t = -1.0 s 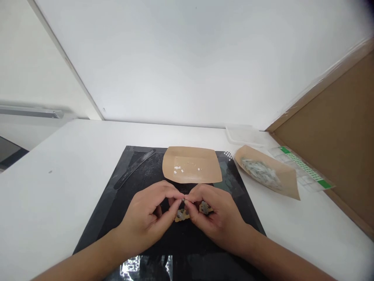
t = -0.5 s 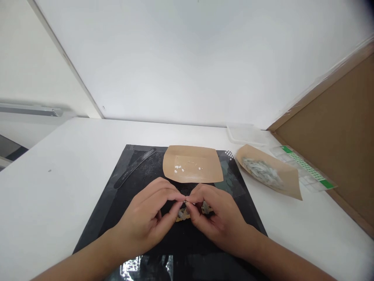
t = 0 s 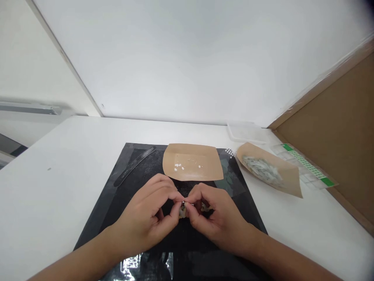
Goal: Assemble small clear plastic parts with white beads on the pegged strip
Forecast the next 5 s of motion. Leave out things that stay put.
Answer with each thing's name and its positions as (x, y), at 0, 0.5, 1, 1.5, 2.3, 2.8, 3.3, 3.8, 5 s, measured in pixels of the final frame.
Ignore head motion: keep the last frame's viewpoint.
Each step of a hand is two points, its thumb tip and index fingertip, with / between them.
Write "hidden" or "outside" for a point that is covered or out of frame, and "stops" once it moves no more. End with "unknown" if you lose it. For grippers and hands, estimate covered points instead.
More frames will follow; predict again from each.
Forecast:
left hand: (178, 204)/(184, 204) (175, 207)/(181, 208) (181, 205)/(185, 206) (180, 208)/(185, 205) (181, 206)/(185, 210) (178, 207)/(183, 209) (181, 208)/(181, 212) (182, 209)/(182, 213) (184, 212)/(183, 211)
right hand: (186, 207)/(188, 212) (183, 210)/(187, 212) (183, 216)/(190, 212) (183, 214)/(191, 211) (182, 214)/(190, 212) (181, 216)/(190, 213) (182, 218)/(190, 213) (185, 217)/(191, 214) (185, 205)/(186, 212)

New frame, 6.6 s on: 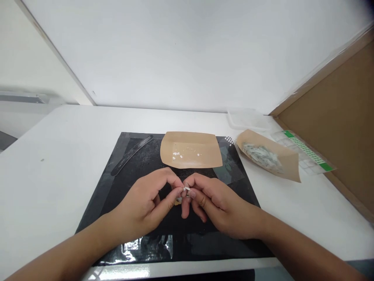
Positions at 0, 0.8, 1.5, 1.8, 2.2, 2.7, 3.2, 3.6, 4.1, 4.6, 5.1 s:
small metal peg: (187, 190) (196, 183) (204, 165) (201, 167) (192, 180) (184, 191) stops
left hand: (179, 191)/(182, 196) (169, 169)/(171, 169) (170, 159)/(180, 154) (180, 204)/(186, 179) (184, 207)/(185, 183) (179, 200)/(181, 182) stops
right hand: (187, 191)/(186, 201) (195, 186)/(194, 190) (203, 169)/(203, 173) (201, 172)/(201, 173) (196, 187)/(192, 186) (189, 193)/(187, 195) (192, 196)/(186, 196) (189, 195)/(188, 194) (189, 195)/(188, 195) (196, 195)/(197, 193) (198, 190)/(198, 192)

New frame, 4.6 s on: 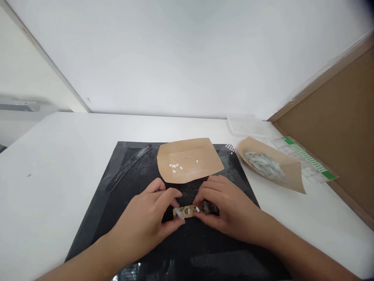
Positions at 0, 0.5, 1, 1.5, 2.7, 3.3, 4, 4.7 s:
small metal peg: (197, 209) (196, 209) (201, 204) (193, 219) (191, 233) (187, 219) stops
left hand: (179, 216)/(181, 198) (179, 215)/(181, 198) (180, 217)/(187, 209) (182, 223)/(196, 221) (180, 230)/(195, 238) (180, 217)/(191, 220) (181, 218)/(190, 221) (179, 219)/(184, 225)
right hand: (198, 212)/(199, 210) (200, 207)/(201, 210) (200, 208)/(197, 208) (196, 220)/(191, 226) (193, 234)/(195, 239) (190, 228)/(192, 230) (190, 229)/(195, 230) (186, 230)/(190, 234)

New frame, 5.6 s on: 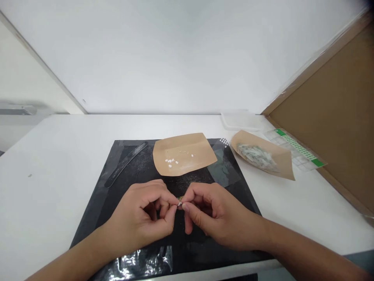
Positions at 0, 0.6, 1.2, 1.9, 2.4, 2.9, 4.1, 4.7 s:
left hand: (172, 207)/(179, 212) (172, 206)/(175, 215) (175, 205)/(177, 218) (173, 213)/(180, 216) (179, 212)/(178, 220) (181, 208)/(177, 223) (179, 201)/(176, 212) (179, 191)/(174, 203)
right hand: (179, 215)/(184, 217) (182, 215)/(184, 221) (181, 219)/(186, 220) (181, 208)/(184, 218) (182, 209)/(181, 217) (184, 208)/(181, 216) (183, 206)/(182, 207) (183, 208)/(177, 205)

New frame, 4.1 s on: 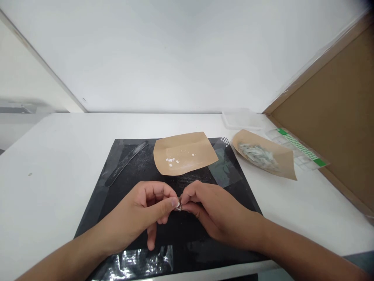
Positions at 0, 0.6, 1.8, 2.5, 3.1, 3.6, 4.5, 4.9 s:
small metal peg: (179, 208) (179, 208) (196, 174) (194, 193) (192, 198) stops
left hand: (180, 201)/(177, 212) (180, 191)/(175, 203) (160, 162)/(162, 162) (184, 217)/(183, 185) (180, 216)/(176, 196) (177, 208)/(176, 200) (147, 176)/(146, 176) (154, 187)/(161, 182)
right hand: (184, 205)/(183, 207) (184, 207)/(179, 205) (196, 176)/(197, 175) (196, 195)/(192, 195) (197, 198)/(191, 199) (198, 197)/(194, 197) (199, 201)/(197, 188) (201, 176)/(204, 177)

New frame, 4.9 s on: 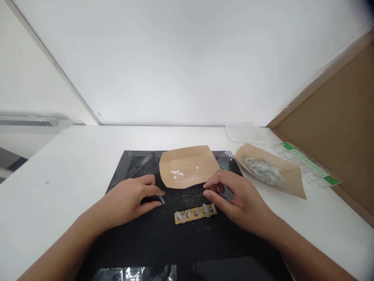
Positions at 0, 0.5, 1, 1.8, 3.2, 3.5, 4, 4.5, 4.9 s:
clear plastic nail tip: (162, 200) (163, 200) (179, 188) (189, 193) (228, 162) (227, 164) (211, 174) (187, 159) (190, 159)
black tweezers: (137, 169) (137, 169) (137, 169) (137, 169) (137, 167) (131, 159) (163, 158) (177, 171) (177, 173)
left hand: (159, 200)/(166, 195) (159, 197)/(159, 202) (173, 192)/(174, 191) (184, 200)/(192, 196) (138, 169)/(135, 169) (134, 161)/(130, 163) (171, 161)/(170, 155) (180, 172)/(186, 175) (179, 173)/(178, 195)
right hand: (206, 191)/(208, 192) (215, 179)/(214, 186) (228, 169)/(221, 174) (191, 197)/(191, 196) (230, 159)/(230, 159) (228, 161)/(225, 156) (214, 175)/(215, 180) (193, 160)/(193, 165) (194, 160)/(197, 168)

